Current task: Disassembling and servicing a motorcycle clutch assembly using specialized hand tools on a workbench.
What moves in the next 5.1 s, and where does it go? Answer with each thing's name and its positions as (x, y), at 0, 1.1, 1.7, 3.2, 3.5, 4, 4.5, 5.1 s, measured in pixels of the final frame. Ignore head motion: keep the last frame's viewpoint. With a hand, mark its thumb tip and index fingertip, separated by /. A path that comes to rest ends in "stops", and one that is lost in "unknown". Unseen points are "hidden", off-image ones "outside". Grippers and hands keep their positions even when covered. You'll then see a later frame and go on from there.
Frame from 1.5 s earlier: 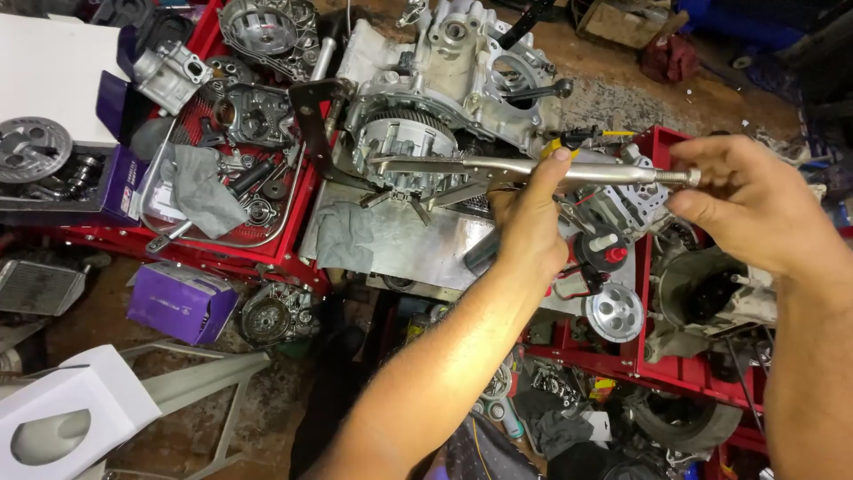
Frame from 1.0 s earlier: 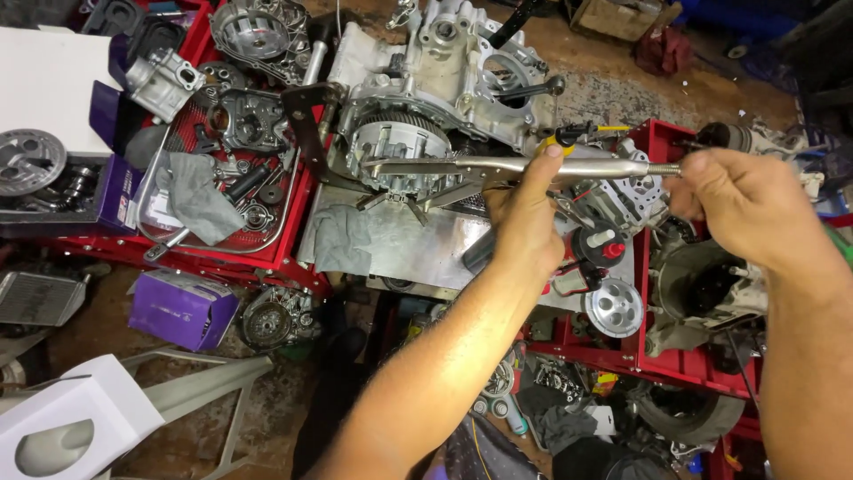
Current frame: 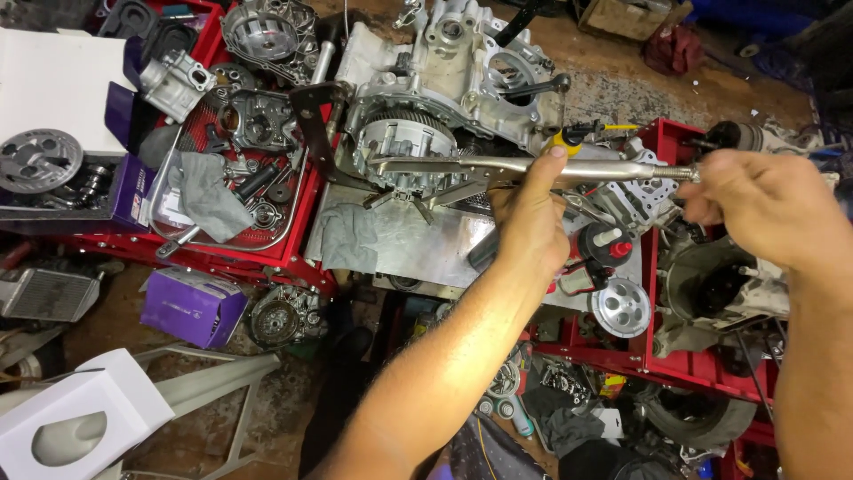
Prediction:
silver clutch-holding locking pliers: (517, 169) (507, 163) (509, 161) (174, 28) (294, 181) (355, 213) stops
dark grey rag: (352, 237) (352, 237) (352, 237) (352, 237) (352, 237) (380, 260) (432, 261) (433, 253)
left hand: (562, 154)/(532, 166) (558, 148)/(551, 147) (564, 142)/(558, 146) (281, 81)/(198, 17) (245, 175)/(244, 175) (316, 211)/(326, 229) (325, 233)/(341, 244) (273, 357)/(261, 344)
right hand: (704, 160)/(688, 206) (685, 153)/(652, 156) (685, 156)/(673, 166) unknown

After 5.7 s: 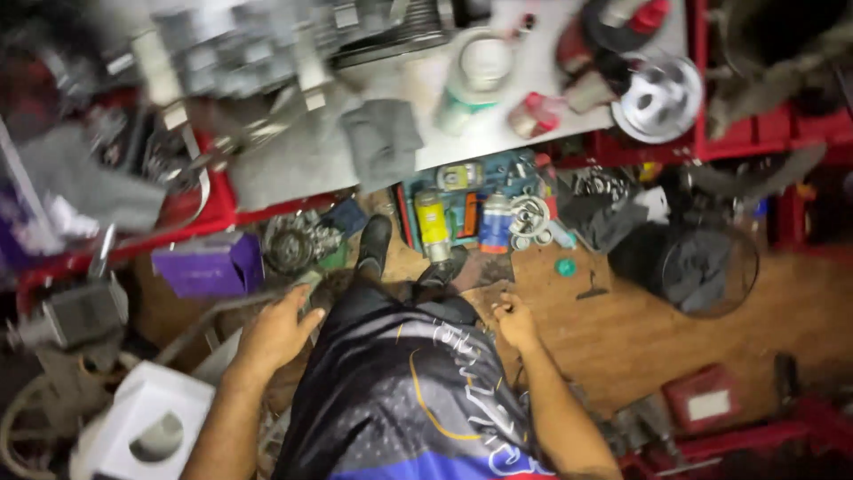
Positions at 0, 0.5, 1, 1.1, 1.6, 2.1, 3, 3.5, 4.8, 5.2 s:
silver clutch-holding locking pliers: (240, 137) hidden hidden hidden hidden hidden (260, 102) (259, 111) (248, 122) (227, 109)
blue and orange impact wrench: (493, 223) (493, 223) (486, 226) (488, 229) (494, 238) (492, 337) (419, 253) (329, 211) (350, 244) (359, 251)
chrome socket: hidden hidden (507, 166) (506, 168) (519, 172) (541, 263) (373, 147) (296, 85) (335, 131) (342, 141)
left hand: (321, 313)/(308, 290) (511, 193)/(506, 184) (506, 161)/(502, 158) (508, 164)/(502, 160) (525, 160)/(520, 163) (555, 238)/(549, 249) (255, 134)/(230, 90) (275, 134)/(267, 142) (268, 144)/(254, 148) (256, 123)/(249, 129)
right hand: (495, 306)/(503, 295) (487, 269)/(506, 255) (495, 231)/(507, 214) (501, 230)/(502, 208) (489, 247)/(504, 226) (485, 322)/(504, 296) (378, 258)/(385, 226) (277, 198)/(285, 202) (322, 226)/(324, 215) (352, 245)/(355, 234)

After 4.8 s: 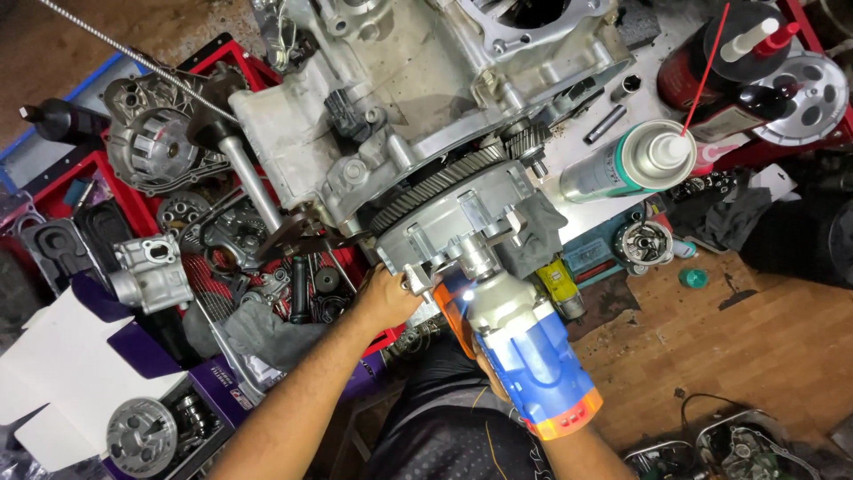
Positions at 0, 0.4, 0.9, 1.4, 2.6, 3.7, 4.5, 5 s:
blue and orange impact wrench: (524, 353) (522, 353) (526, 348) (522, 343) (694, 418) (626, 258) (635, 255) (635, 255)
chrome socket: (476, 253) (473, 254) (477, 249) (474, 241) (593, 349) (637, 266) hidden hidden
left hand: (429, 285)/(417, 292) (426, 276)/(420, 283) (430, 285)/(419, 294) (435, 281)/(420, 298) (502, 344)/(490, 346) (644, 276)/(633, 260) (617, 208)/(639, 163) (524, 256)/(538, 229)
right hand: (489, 342)/(490, 332) (512, 348)/(513, 337) (522, 360)/(521, 348) (530, 370)/(526, 356) (637, 395)/(625, 378) (591, 265)/(591, 247) (650, 338)/(654, 316) (644, 308)/(643, 287)

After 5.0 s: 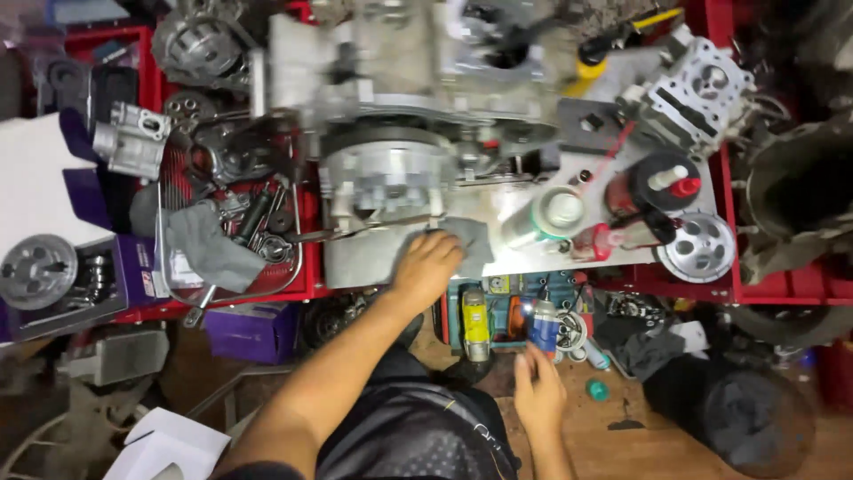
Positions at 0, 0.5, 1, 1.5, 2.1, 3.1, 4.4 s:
silver clutch-holding locking pliers: (363, 228) (363, 228) (363, 228) (359, 220) (317, 277) (142, 432) outside
dark grey rag: (464, 245) (456, 271) (440, 238) (445, 244) stops
left hand: (445, 270)/(464, 253) (428, 273)/(438, 276) (373, 275)/(381, 250) (329, 245)/(322, 232) (298, 303)/(280, 281) (193, 391)/(233, 303) outside/(111, 464)
right hand: (522, 363)/(531, 348) (408, 302)/(421, 274) (445, 256)/(453, 249) (407, 232)/(418, 222) (389, 275)/(398, 272) (355, 347)/(342, 323) (390, 380)/(388, 328)

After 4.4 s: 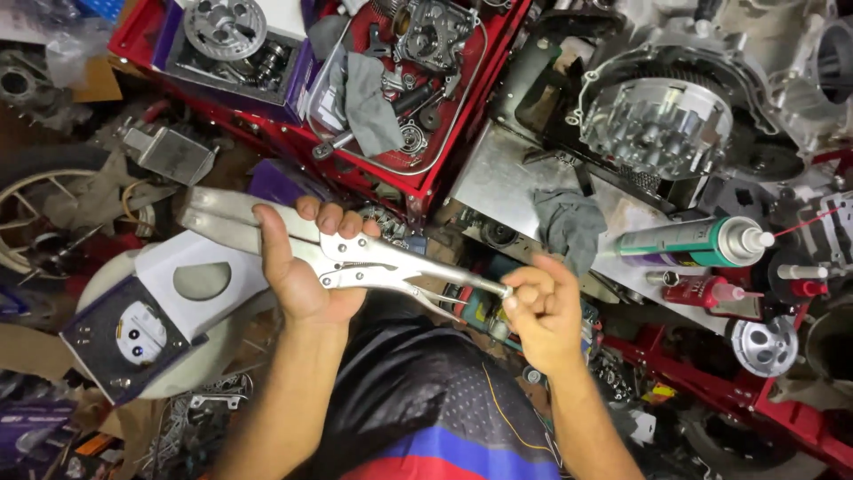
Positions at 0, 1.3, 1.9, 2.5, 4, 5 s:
silver clutch-holding locking pliers: (349, 257) (348, 264) (377, 294) (387, 313) (442, 345) (423, 252)
left hand: (257, 211)/(308, 215) (257, 207)/(309, 216) (287, 243)/(338, 248) (303, 267)/(352, 268) (365, 299)/(412, 305) (355, 197)/(396, 210)
right hand: (519, 294)/(546, 252) (529, 309)/(524, 274) (537, 333)/(537, 296) (541, 347)/(557, 305) (586, 366)/(569, 335) (544, 318)/(539, 291)

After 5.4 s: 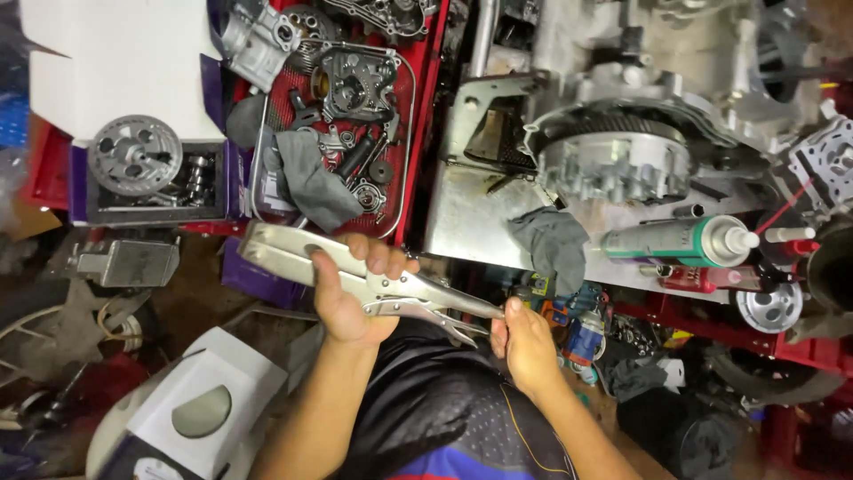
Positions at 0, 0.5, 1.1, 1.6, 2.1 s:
silver clutch-holding locking pliers: (380, 287) (429, 234) (401, 187) (388, 178) (406, 155)
light grey rag: (315, 181) (315, 181) (306, 160) (275, 226) (425, 221)
left hand: (308, 255)/(357, 256) (398, 188)/(418, 209) (335, 203)/(329, 177) (227, 198)/(246, 196) (406, 208)/(422, 212)
right hand: (517, 299)/(501, 340) (466, 308)/(494, 270) (412, 256)/(408, 253) (390, 237)/(400, 229) (416, 255)/(423, 248)

